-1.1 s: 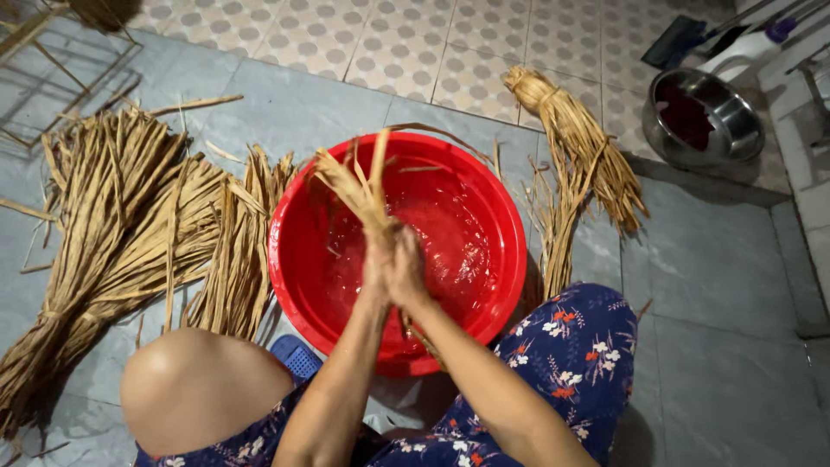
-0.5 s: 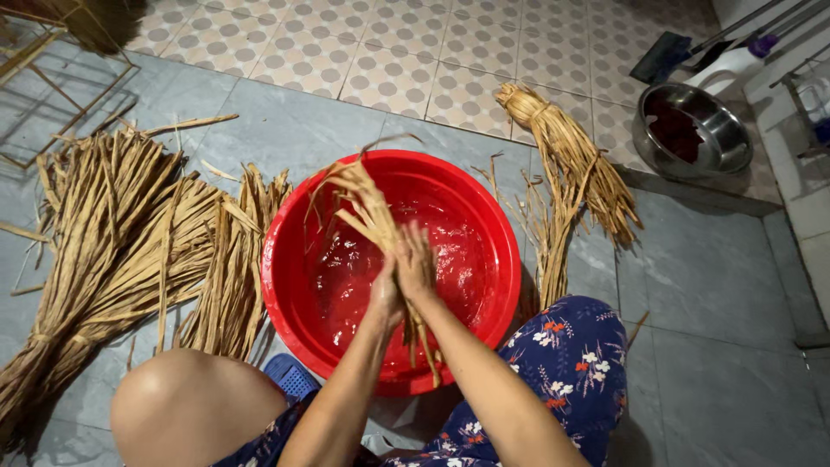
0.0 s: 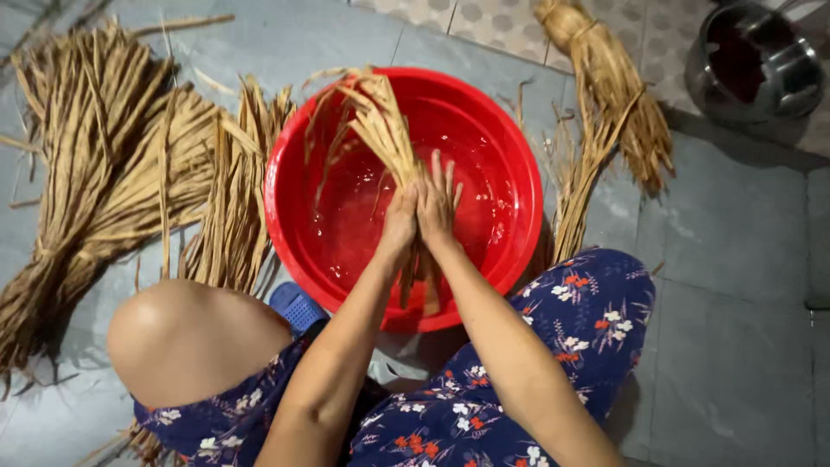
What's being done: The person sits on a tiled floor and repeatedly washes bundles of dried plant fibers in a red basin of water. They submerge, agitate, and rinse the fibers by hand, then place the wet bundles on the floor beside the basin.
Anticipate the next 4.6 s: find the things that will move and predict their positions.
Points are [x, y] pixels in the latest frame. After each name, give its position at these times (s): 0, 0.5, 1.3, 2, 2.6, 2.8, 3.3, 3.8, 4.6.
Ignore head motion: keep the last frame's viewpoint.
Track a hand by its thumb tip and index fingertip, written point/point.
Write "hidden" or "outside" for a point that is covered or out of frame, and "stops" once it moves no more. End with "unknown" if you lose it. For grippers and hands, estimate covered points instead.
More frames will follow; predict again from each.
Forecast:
bundle of dried plant fibers: [410, 182] [449, 188] [415, 187] [416, 188] [438, 208] [399, 210] [420, 216] [452, 216] [450, 223]
left hand: [406, 186]/[416, 176] [445, 210]/[445, 212] [398, 189]/[422, 187] [408, 195]/[420, 198] [400, 188]/[429, 195] [396, 178]/[421, 182] [412, 194]/[432, 194] [451, 211]/[457, 238] [455, 227]/[454, 243]
right hand: [417, 173]/[416, 153] [450, 147]/[438, 137] [406, 187]/[428, 163] [409, 194]/[405, 201] [425, 172]/[425, 181] [394, 189]/[409, 176] [416, 186]/[423, 181] [456, 141]/[452, 144] [553, 103]/[540, 110]

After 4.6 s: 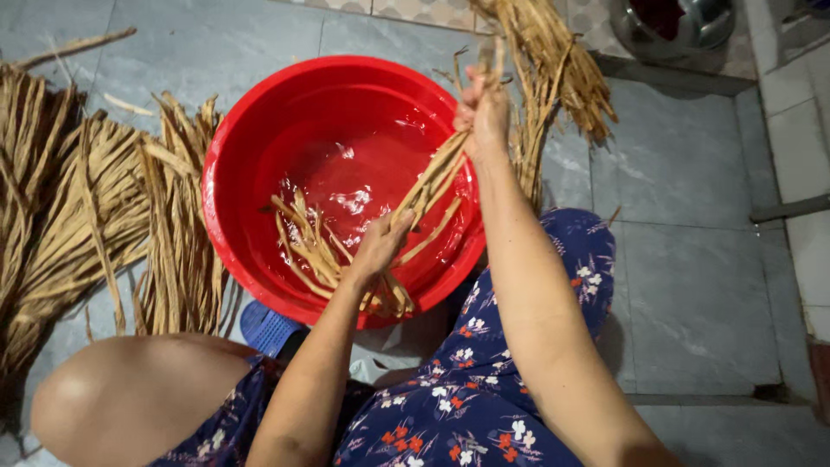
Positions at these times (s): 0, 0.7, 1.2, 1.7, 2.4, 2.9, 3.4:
bundle of dried plant fibers: [409, 210] [424, 192] [361, 162] [398, 182] [400, 195] [374, 209] [367, 212]
left hand: [413, 213]/[416, 229] [413, 205]/[419, 217] [313, 82]/[327, 85] [316, 131]/[282, 122] [380, 237]/[381, 240] [392, 276]/[392, 274] [385, 284]/[384, 288]
right hand: [484, 70]/[474, 80] [528, 66]/[510, 90] [370, 211]/[352, 176] [427, 134]/[438, 131] [407, 222]/[413, 218] [385, 257]/[384, 247] [390, 259]/[384, 248]

